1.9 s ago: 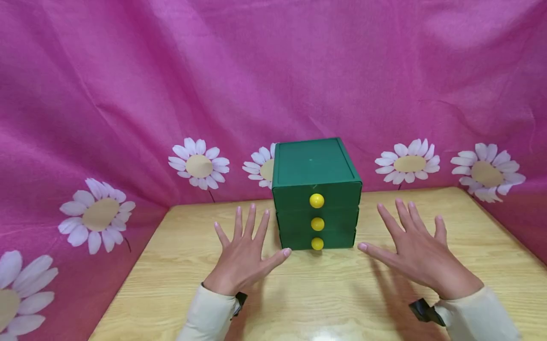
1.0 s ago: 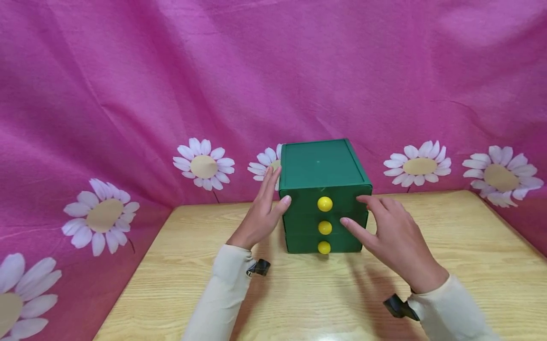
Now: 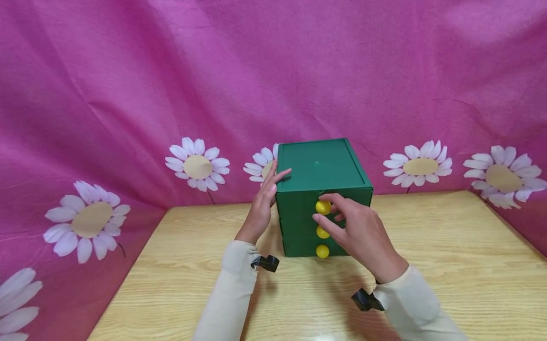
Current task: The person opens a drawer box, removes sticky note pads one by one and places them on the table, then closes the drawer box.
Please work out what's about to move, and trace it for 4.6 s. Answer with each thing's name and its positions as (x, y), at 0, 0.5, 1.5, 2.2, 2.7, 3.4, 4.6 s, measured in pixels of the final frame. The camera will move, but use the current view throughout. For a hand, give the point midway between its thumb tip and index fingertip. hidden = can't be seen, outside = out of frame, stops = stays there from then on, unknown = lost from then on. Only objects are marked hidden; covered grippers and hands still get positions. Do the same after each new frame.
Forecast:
green plastic drawer with yellow knob: (324, 202) (324, 203) (325, 208) (325, 213) (327, 217) (328, 223) (329, 233)
right hand: (319, 209) (321, 207) (321, 216) (320, 225) (322, 230) (325, 236) (327, 248)

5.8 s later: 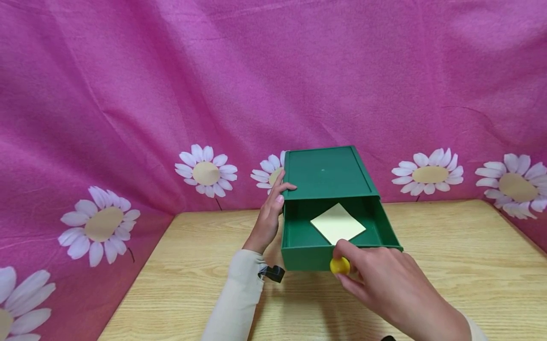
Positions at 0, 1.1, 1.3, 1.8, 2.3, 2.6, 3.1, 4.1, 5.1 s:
green plastic drawer with yellow knob: (339, 250) (340, 254) (341, 255) (341, 257) (342, 260) stops
right hand: (337, 269) (340, 277) (339, 277) (340, 280) (340, 285) (340, 284) (346, 269) (352, 229) (338, 235)

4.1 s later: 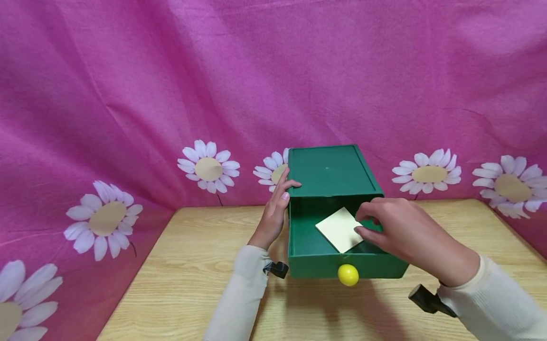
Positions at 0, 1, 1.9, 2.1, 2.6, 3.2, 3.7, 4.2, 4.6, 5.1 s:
pale yellow sticky note pad: (343, 230) (343, 230) (341, 229) (341, 228) (341, 228) (341, 229) (341, 229) (339, 223) (341, 220) (353, 219)
right hand: (357, 226) (342, 232) (341, 236) (342, 236) (343, 236) (341, 235) (342, 233) (341, 225) (343, 222) (355, 221)

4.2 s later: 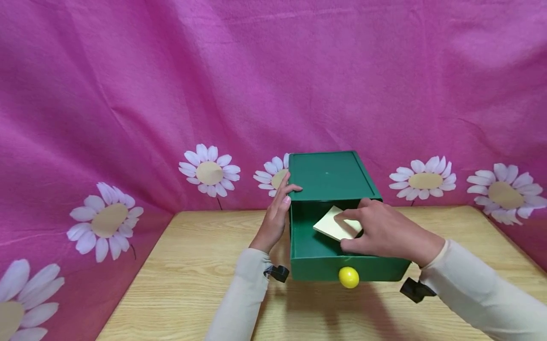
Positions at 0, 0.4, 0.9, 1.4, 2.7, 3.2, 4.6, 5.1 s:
pale yellow sticky note pad: (339, 225) (341, 222) (352, 221) (374, 216) (434, 229) (439, 236) (445, 251) (449, 255)
right hand: (341, 228) (343, 225) (354, 224) (373, 218) (430, 228) (434, 235) (439, 248) (442, 251)

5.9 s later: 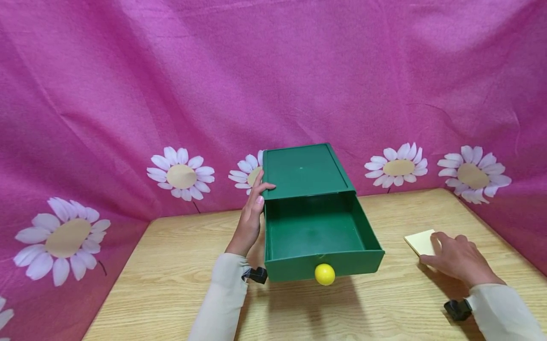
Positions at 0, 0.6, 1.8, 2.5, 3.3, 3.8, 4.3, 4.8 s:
right hand: (423, 247) (426, 248) (428, 239) (418, 231) (403, 223) (398, 225) (397, 236) (384, 254)

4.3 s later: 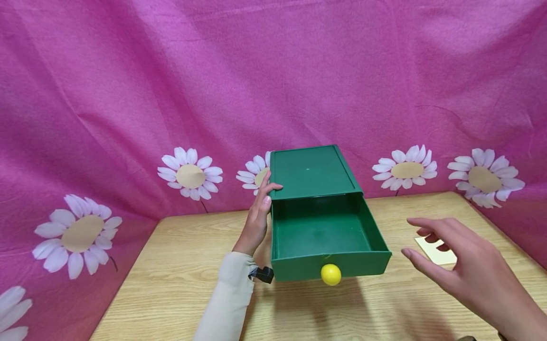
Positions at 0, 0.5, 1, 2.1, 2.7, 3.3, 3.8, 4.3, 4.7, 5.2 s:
green plastic drawer with yellow knob: (330, 258) (330, 258) (330, 258) (330, 258) (330, 256) (328, 253) (327, 248) (327, 240) (326, 236) (324, 231)
right hand: (404, 238) (391, 256) (364, 274) (323, 281) (325, 281) (319, 275) (320, 267) (322, 258) (321, 251) (320, 244)

